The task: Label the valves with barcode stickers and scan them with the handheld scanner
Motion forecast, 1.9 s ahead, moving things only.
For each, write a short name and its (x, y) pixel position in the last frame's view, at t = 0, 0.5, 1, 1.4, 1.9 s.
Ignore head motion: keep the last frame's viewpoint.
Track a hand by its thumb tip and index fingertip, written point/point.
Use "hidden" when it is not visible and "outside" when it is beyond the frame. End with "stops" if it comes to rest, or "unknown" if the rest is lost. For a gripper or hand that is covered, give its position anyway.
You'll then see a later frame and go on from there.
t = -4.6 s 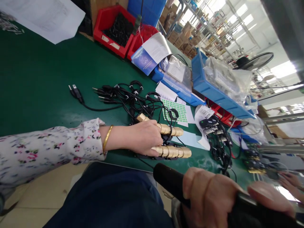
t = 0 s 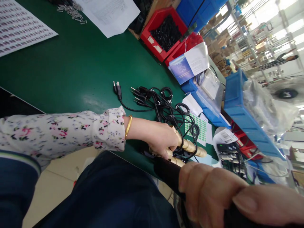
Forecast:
black electric screwdriver: hidden (224, 202) outside outside outside
left hand: (167, 157)/(164, 154) (169, 155)/(165, 153) (169, 165)/(180, 155) (215, 189)/(217, 181) (209, 189)/(219, 186)

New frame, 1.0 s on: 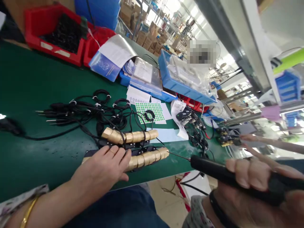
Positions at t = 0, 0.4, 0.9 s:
black electric screwdriver: (247, 179) (243, 158) (214, 133)
left hand: (121, 170)/(128, 153) (166, 162)/(168, 153) (168, 163)/(173, 155)
right hand: (303, 198)/(285, 178) (284, 168)/(274, 154) (219, 143)/(217, 127)

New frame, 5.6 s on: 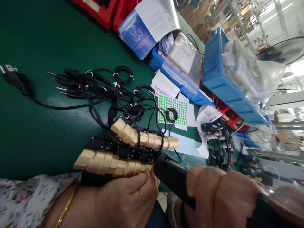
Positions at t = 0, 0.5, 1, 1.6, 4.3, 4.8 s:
black electric screwdriver: hidden (230, 208) (248, 218) hidden hidden hidden
left hand: (153, 200)/(158, 187) (154, 199)/(158, 189) (157, 204)/(158, 193) (111, 204)/(131, 187) (119, 201)/(131, 188) (118, 200)/(130, 190)

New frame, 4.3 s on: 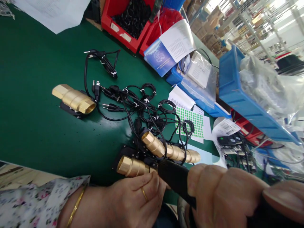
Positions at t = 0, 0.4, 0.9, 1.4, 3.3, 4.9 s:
black electric screwdriver: (230, 206) (210, 193) hidden hidden hidden hidden
left hand: (158, 206)/(165, 197) (158, 205)/(163, 198) (152, 208)/(161, 198) (119, 188)/(135, 180) (122, 187)/(137, 178) (193, 163)/(190, 163)

